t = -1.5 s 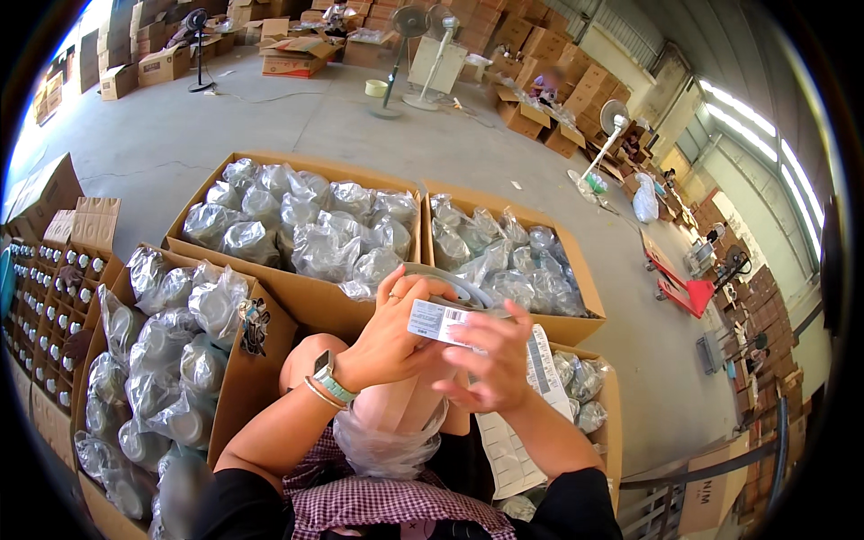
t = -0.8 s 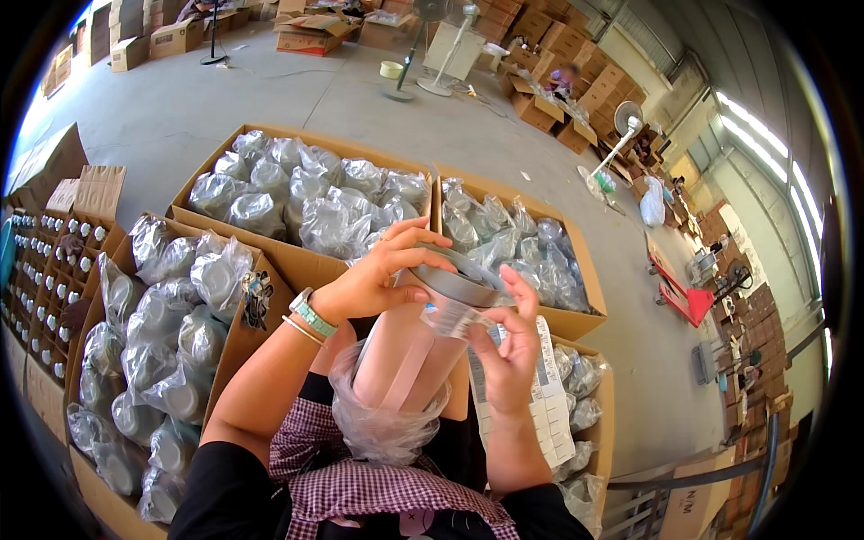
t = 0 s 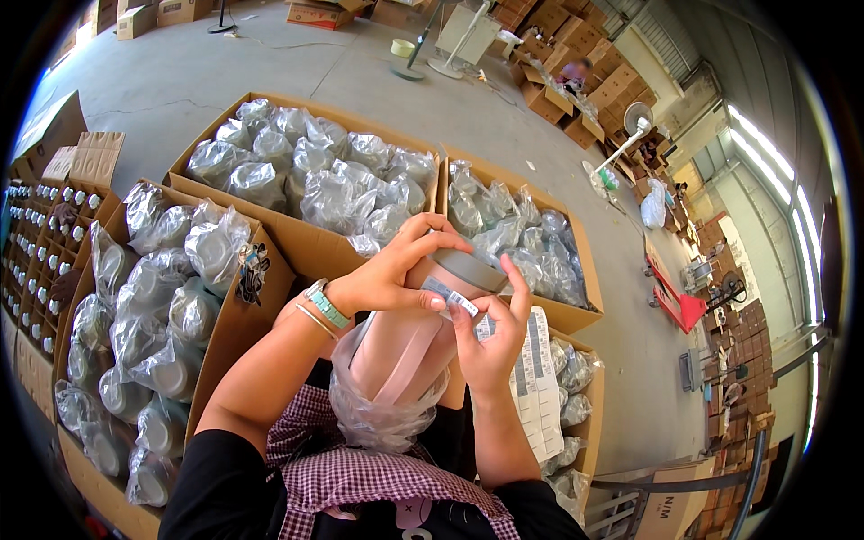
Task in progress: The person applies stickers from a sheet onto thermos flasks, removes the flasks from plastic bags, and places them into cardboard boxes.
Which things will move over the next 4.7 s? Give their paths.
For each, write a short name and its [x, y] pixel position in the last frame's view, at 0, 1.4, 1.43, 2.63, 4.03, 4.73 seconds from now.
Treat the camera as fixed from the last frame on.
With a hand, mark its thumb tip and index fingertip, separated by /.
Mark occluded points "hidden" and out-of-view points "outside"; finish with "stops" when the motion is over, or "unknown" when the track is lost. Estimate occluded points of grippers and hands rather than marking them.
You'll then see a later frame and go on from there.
pink thermos flask in plastic bag: [413, 344] [419, 336] [419, 336] [315, 371] [348, 150] [292, 237]
cream thermos flask in plastic bag: hidden hidden hidden hidden [247, 181] [241, 198]
left hand: [445, 317]/[465, 251] [432, 299]/[458, 245] [433, 298]/[455, 245] [334, 299]/[313, 310] [277, 157]/[284, 171] [277, 196]/[275, 195]
right hand: [455, 305]/[470, 316] [439, 287]/[488, 269] [446, 284]/[488, 269] [419, 459]/[350, 447] [381, 152]/[375, 143] [322, 242]/[320, 239]

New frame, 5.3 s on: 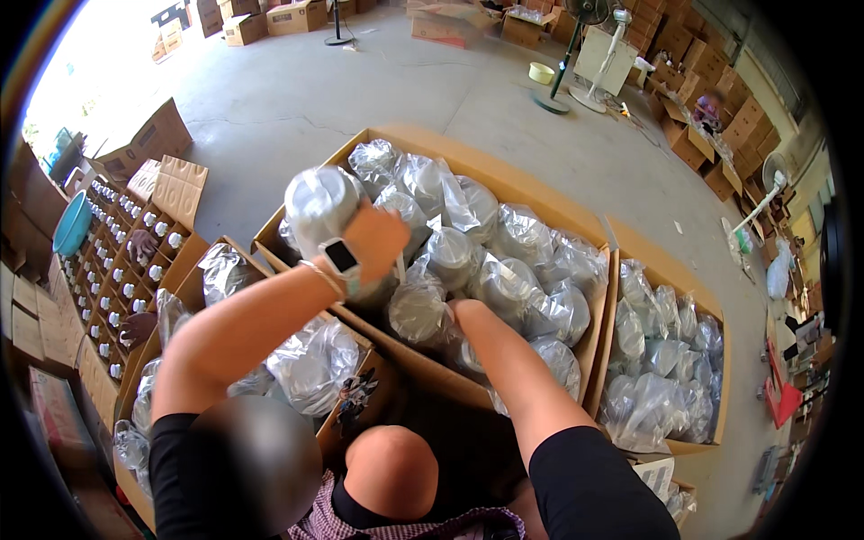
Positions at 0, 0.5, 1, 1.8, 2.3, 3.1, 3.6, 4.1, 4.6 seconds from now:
cream thermos flask in plastic bag: [331, 223] [471, 378] outside [526, 537] outside outside outside outside outside
black logo sticker: hidden hidden hidden outside outside outside [532, 527] [362, 377] hidden
left hand: [379, 247]/[386, 237] [226, 406]/[225, 374] outside/[511, 504] outside/[430, 535] outside/[603, 538] outside [534, 519]/[527, 518] [358, 364]/[369, 343] [570, 522]/[608, 457]
right hand: [453, 332]/[452, 321] [523, 447]/[555, 386] outside/[587, 508] outside/[643, 512] outside/[624, 515] outside/[629, 521] outside/[639, 514] outside/[642, 519] outside

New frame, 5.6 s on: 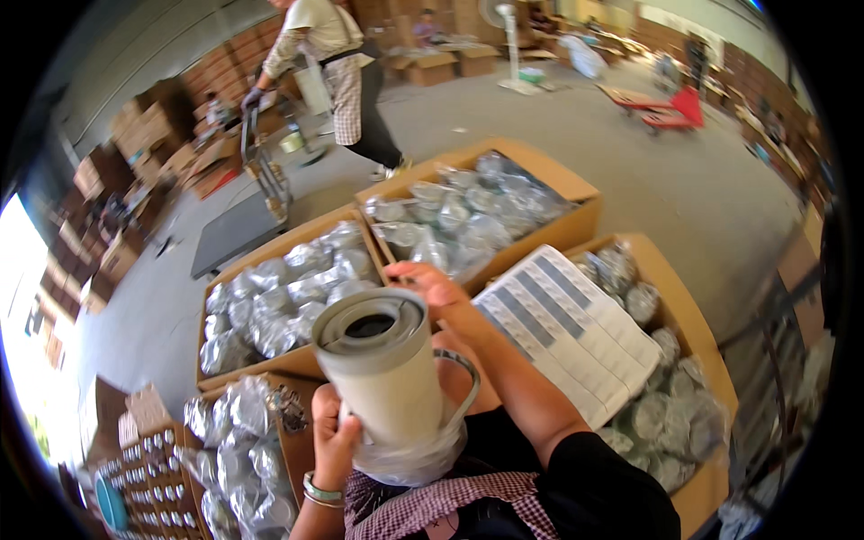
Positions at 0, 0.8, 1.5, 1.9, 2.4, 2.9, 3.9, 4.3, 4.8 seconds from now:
cream thermos flask in plastic bag: [387, 382] [354, 401] [365, 388] [359, 391] [364, 383] [365, 374] stops
white barcode sticker: hidden hidden hidden hidden hidden hidden hidden [627, 281] [472, 358]
sheet of barcode stickers: [567, 333] [567, 333] [567, 333] [567, 333] [567, 333] [556, 332] [557, 358] [552, 367] [545, 351]
small blue sticker: hidden [339, 391] [261, 389] [288, 399] hidden hidden hidden hidden hidden
left hand: [355, 415]/[349, 394] [334, 397]/[332, 383] [253, 381]/[256, 385] [293, 404]/[290, 401] [309, 351]/[319, 344] [476, 390]/[471, 356] [503, 391]/[508, 391] [506, 385]/[503, 379] [454, 368]/[467, 350]
right hand: [424, 302]/[406, 270] [359, 386]/[344, 340] [370, 381]/[358, 323] [370, 384]/[355, 327] [374, 387]/[365, 318] [534, 372]/[533, 357] [515, 389]/[512, 379] [622, 268]/[607, 276] [477, 354]/[479, 347]

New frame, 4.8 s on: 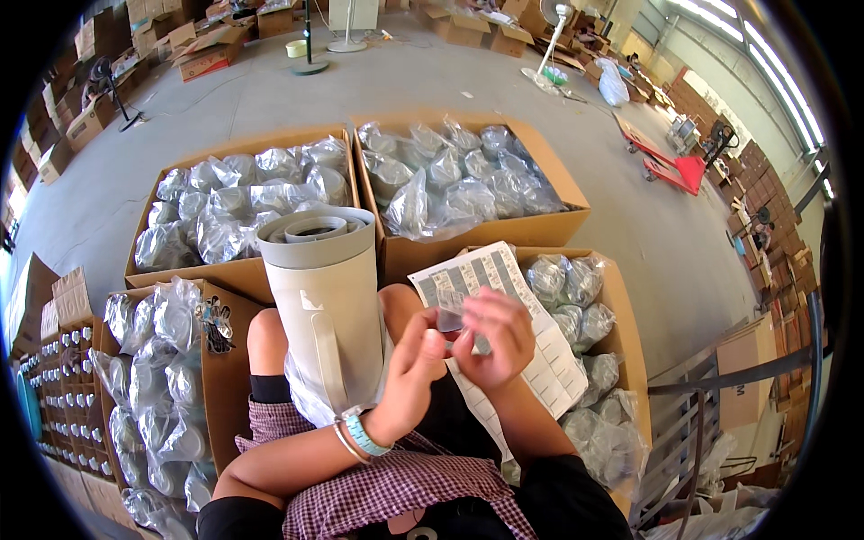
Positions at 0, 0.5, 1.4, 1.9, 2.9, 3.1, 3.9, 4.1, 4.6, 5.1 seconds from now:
cream thermos flask in plastic bag: [325, 310] [325, 310] [328, 322] [331, 318] [331, 328] [331, 328] [327, 367] [257, 394] [191, 384] [309, 368]
white barcode sticker: [459, 325] [352, 348] [321, 284] [325, 274] [323, 286] [324, 287] hidden hidden hidden hidden
left hand: [441, 332]/[452, 315] [348, 355]/[343, 335] [309, 291]/[274, 261] [306, 280]/[261, 244] [295, 280]/[298, 229] [300, 267]/[297, 240] [285, 374]/[304, 318] [284, 364]/[256, 376] [172, 425]/[188, 433] [202, 372]/[207, 359]
right hand: [465, 322]/[470, 316] [380, 337]/[394, 331] [344, 278]/[360, 275] [347, 270]/[357, 257] [340, 277]/[343, 233] [334, 267]/[341, 238] [395, 209]/[392, 233] [210, 377]/[232, 310] [406, 338]/[355, 370] [352, 275]/[335, 293]

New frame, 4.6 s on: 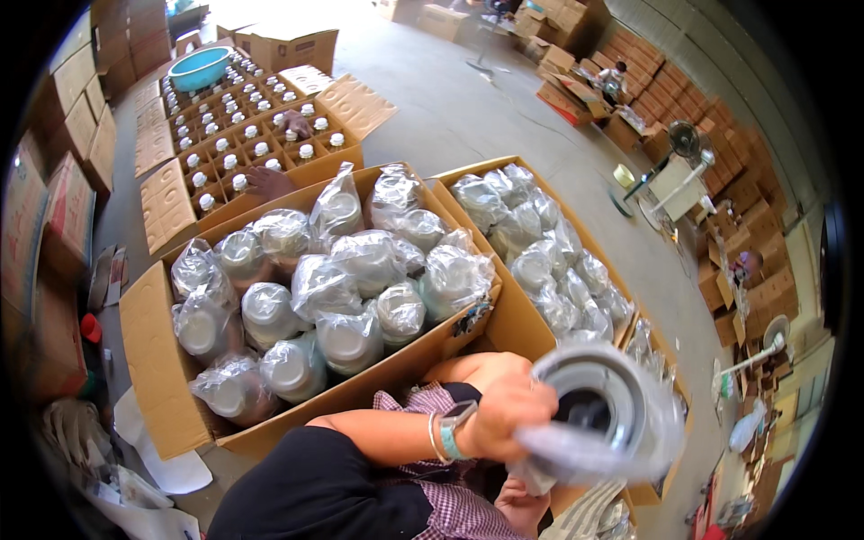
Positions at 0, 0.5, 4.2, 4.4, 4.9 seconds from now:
cream thermos flask in plastic bag: [587, 418] [515, 431] hidden hidden hidden
pink thermos flask with logo in plastic bag: hidden hidden [573, 414] [566, 413] [547, 425]
left hand: [553, 426]/[526, 429] [478, 355]/[482, 348] [566, 401]/[572, 345] [561, 421]/[575, 351] [504, 451]/[525, 428]
right hand: [569, 478]/[521, 459] [598, 421]/[562, 408] [611, 422]/[605, 400] [559, 439]/[585, 415] [609, 483]/[656, 451]

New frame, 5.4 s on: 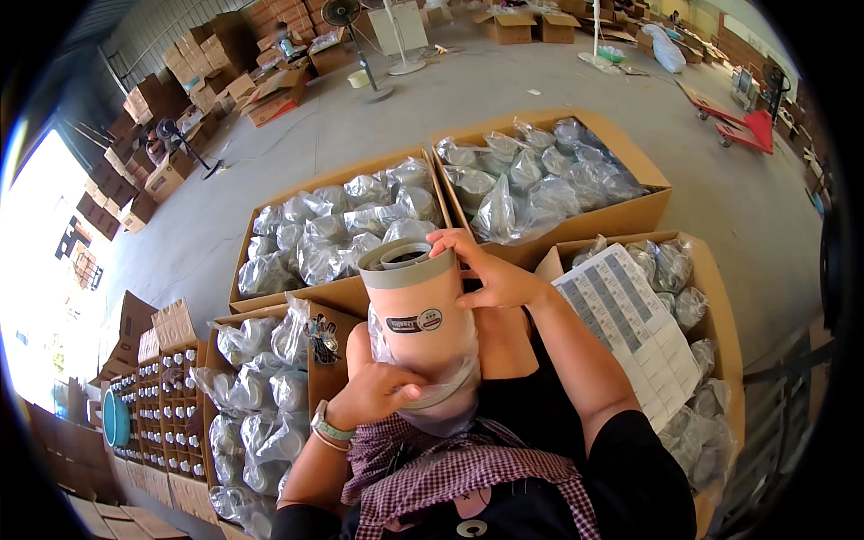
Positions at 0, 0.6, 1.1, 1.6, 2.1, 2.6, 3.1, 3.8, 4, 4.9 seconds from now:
left hand: [418, 389]/[422, 380] [394, 310]/[389, 293] [408, 305]/[404, 267] [407, 304]/[411, 273] [415, 306]/[424, 300] [413, 312]/[423, 299] [425, 303]/[432, 291] [416, 318]/[427, 304] [415, 319]/[422, 311] [417, 300]/[429, 295]
right hand: [452, 308]/[434, 253] [439, 309]/[422, 243] [431, 308]/[423, 238] [430, 307]/[421, 238] [427, 329]/[413, 244] [428, 329]/[417, 236] [430, 324]/[418, 235] [429, 316]/[417, 236] stops

